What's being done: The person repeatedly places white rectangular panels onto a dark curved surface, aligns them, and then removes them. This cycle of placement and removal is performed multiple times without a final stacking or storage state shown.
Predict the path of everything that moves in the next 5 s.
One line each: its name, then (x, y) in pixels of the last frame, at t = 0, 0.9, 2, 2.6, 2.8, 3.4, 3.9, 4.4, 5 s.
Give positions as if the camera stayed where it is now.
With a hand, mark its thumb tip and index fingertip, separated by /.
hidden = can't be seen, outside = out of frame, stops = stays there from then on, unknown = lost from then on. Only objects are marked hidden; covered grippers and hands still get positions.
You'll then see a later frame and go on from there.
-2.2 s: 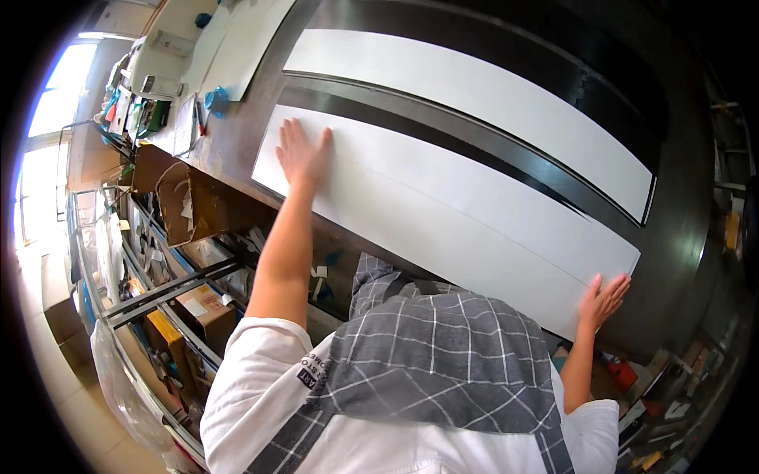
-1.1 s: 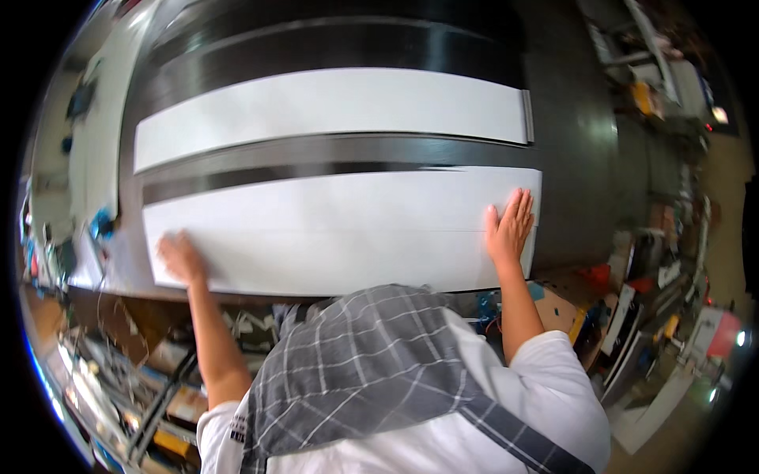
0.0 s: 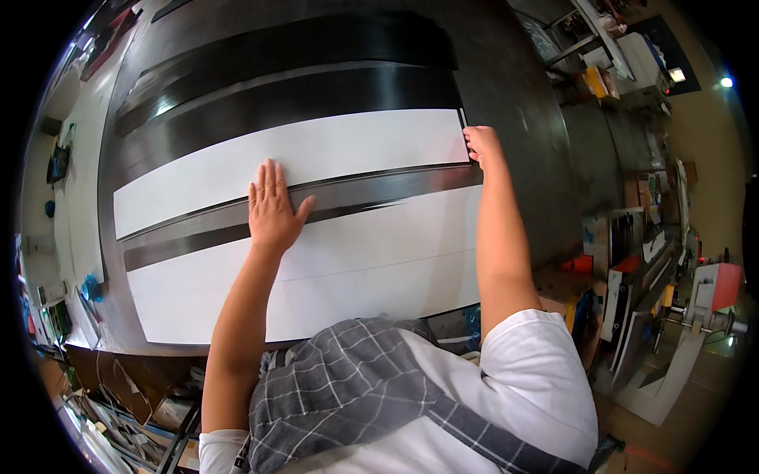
wide black-and-white panel: (299, 140) (283, 186) (323, 284) stops
narrow white-backed black strip: (288, 47) (288, 47) (288, 47) (253, 52) (232, 89) (249, 218) (255, 236) (242, 243) (245, 237)
left hand: (308, 197)/(277, 164) (242, 235)/(248, 212) (259, 291)/(248, 266) (281, 226)/(268, 205) (250, 171)/(258, 161) (217, 230)/(213, 220) (219, 286)/(188, 285) (219, 286)/(188, 285) (189, 279)/(170, 273)
right hand: (462, 128)/(460, 132) (488, 185)/(485, 193) (371, 49)/(374, 32) (356, 38)/(351, 36) (356, 79)/(348, 76) (359, 222)/(350, 184) (316, 226)/(328, 207) (302, 228)/(313, 209) (303, 227)/(313, 212)

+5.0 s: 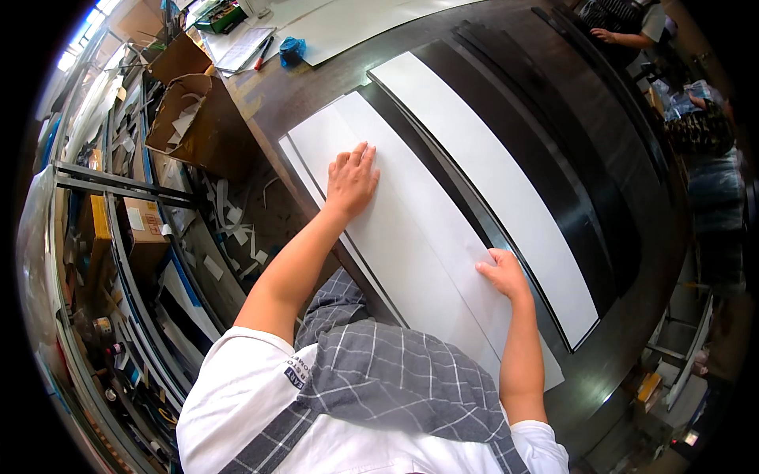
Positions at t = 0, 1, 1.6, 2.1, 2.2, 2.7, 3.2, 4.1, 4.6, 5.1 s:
narrow white-backed black strip: (439, 216) (452, 247) (467, 273) (478, 283) (479, 283) (491, 296) (488, 293) (504, 312) (497, 305) (497, 305)
left hand: (376, 174)/(370, 149) (365, 162)/(365, 143) (358, 155)/(360, 137) (354, 153)/(354, 134) (354, 153)/(353, 135) (426, 254)/(444, 226) (426, 251)/(445, 225) (425, 244)/(440, 216) (425, 241)/(441, 215) (418, 251)/(436, 224)
right hand: (478, 266)/(491, 267) (508, 310)/(517, 309) (497, 312)/(520, 301) (529, 374)/(552, 380) (534, 378)/(554, 385) (549, 389)/(537, 389) (538, 388)/(530, 389) (538, 384)/(537, 384) (523, 363)/(537, 364) (523, 375)/(541, 385)

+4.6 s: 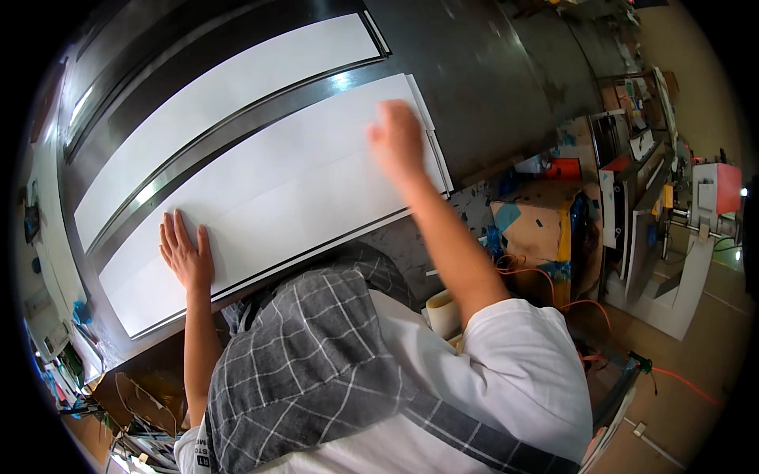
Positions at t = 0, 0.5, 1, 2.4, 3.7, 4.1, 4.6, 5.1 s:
wide black-and-white panel: (211, 88) (211, 88) (211, 88) (203, 237) (120, 339) stops
narrow white-backed black strip: hidden (170, 36) (170, 36) (170, 36) (185, 24) (205, 109) (218, 140) (214, 188)
left hand: (199, 228)/(176, 211) (207, 237)/(182, 217) (183, 168)/(157, 154) (239, 273)/(225, 251) (198, 236)/(179, 214) (147, 134)/(184, 97) (154, 172)/(154, 163) (164, 266)/(145, 276)
right hand: (369, 128)/(377, 110) (399, 126)/(427, 103) (381, 30)/(377, 39) (451, 147)/(458, 148) outside (329, 107)/(309, 69) (377, 94)/(379, 73) (254, 149)/(258, 144)

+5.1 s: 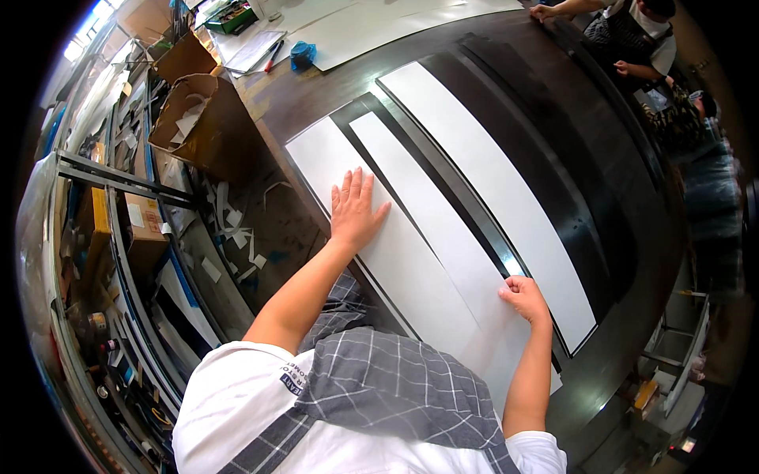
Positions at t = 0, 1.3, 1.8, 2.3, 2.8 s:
narrow white-backed black strip: (453, 243) (434, 224) (444, 247) (447, 254) (445, 257)
left hand: (384, 202)/(368, 174) (378, 181)/(372, 155) (369, 178)/(366, 155) (367, 173)/(364, 150) (364, 171)/(361, 149)
right hand: (501, 291)/(503, 291) (487, 274)/(490, 272) (502, 312)/(517, 316) (511, 328)/(522, 330) (509, 327)/(522, 333)

